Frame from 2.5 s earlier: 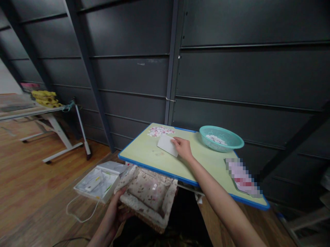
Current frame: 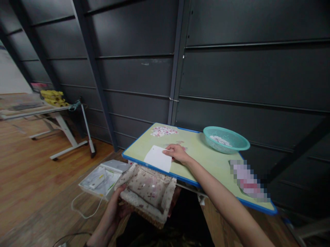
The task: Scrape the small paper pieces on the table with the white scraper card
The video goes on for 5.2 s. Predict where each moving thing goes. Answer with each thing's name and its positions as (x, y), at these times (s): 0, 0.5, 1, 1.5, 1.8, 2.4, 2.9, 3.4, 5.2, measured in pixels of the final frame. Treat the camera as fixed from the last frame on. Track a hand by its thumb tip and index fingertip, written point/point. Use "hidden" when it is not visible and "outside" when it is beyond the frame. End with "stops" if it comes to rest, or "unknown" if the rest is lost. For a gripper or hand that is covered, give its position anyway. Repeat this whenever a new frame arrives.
white scraper card: (158, 158) (167, 157) (166, 162) (163, 159) (160, 170) (162, 167) (153, 168) (197, 142) (191, 156)
wicker basket with floral lining: hidden (149, 193) (151, 194) (151, 194) (150, 193) (149, 192) (148, 191) (153, 194) (156, 197)
right hand: (164, 151)/(165, 153) (171, 153)/(174, 153) (171, 154)/(172, 154) (169, 155)/(167, 154) (168, 178)/(165, 173) (169, 174)/(169, 175) (161, 175)/(160, 178) (204, 136)/(203, 138) (195, 151)/(194, 151)

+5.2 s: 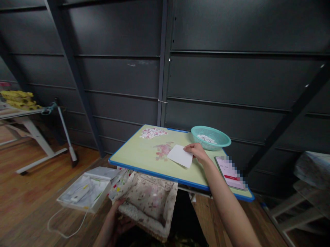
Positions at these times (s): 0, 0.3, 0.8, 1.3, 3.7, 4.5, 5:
white scraper card: (180, 156) (175, 156) (182, 156) (173, 159) (169, 152) (163, 153) (164, 158)
right hand: (184, 150)/(183, 151) (179, 151)/(178, 152) (185, 150)/(184, 151) (177, 152)/(177, 154) (173, 147)/(169, 147) (168, 149)/(164, 149) (168, 154)/(163, 154)

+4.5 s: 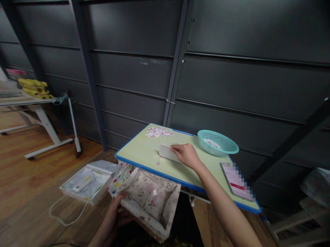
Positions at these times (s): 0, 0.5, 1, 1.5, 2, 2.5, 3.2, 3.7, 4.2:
white scraper card: (169, 153) (170, 158) (172, 157) (168, 163) (170, 157) (171, 157) (169, 159) (170, 157) (166, 167)
right hand: (175, 150)/(170, 150) (174, 155)/(170, 154) (177, 155)/(173, 153) (175, 163)/(170, 160) (178, 161)/(173, 157) (179, 159)/(174, 155) (175, 159)/(171, 156) (177, 160)/(173, 157) (176, 172)/(169, 167)

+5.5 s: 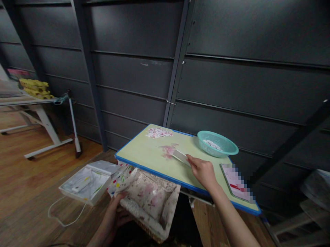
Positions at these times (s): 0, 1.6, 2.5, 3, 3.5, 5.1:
white scraper card: (181, 157) (170, 157) (174, 161) (174, 161) (174, 161) (159, 171)
right hand: (191, 162)/(186, 158) (179, 160)/(174, 157) (182, 161)/(177, 159) (181, 161)/(176, 158) (181, 162)/(177, 159) (170, 174)/(162, 170)

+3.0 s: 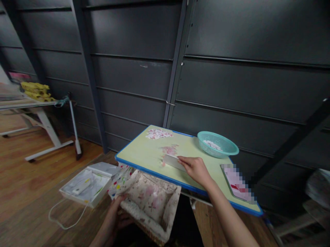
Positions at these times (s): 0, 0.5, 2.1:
white scraper card: (175, 162) (174, 161) (159, 172)
right hand: (181, 161)/(176, 159) (181, 162)/(177, 160) (170, 175)/(162, 171)

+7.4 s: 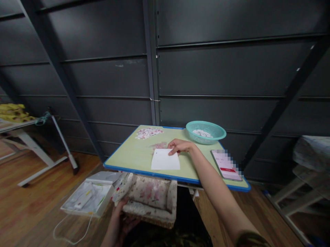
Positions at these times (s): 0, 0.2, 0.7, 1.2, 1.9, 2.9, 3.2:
white scraper card: (166, 159) (160, 159) (168, 149) (171, 149) (171, 150) (167, 157) (170, 155)
pile of tiny pink paper pieces: (159, 146) (159, 146) (159, 146) (154, 152) (154, 152) (155, 149) (155, 149)
right hand: (171, 157)/(170, 154) (166, 155)/(164, 152) (173, 146)/(171, 145) (174, 146)/(172, 145) (174, 145)/(171, 145) (171, 152)/(168, 151) (171, 150)/(169, 149)

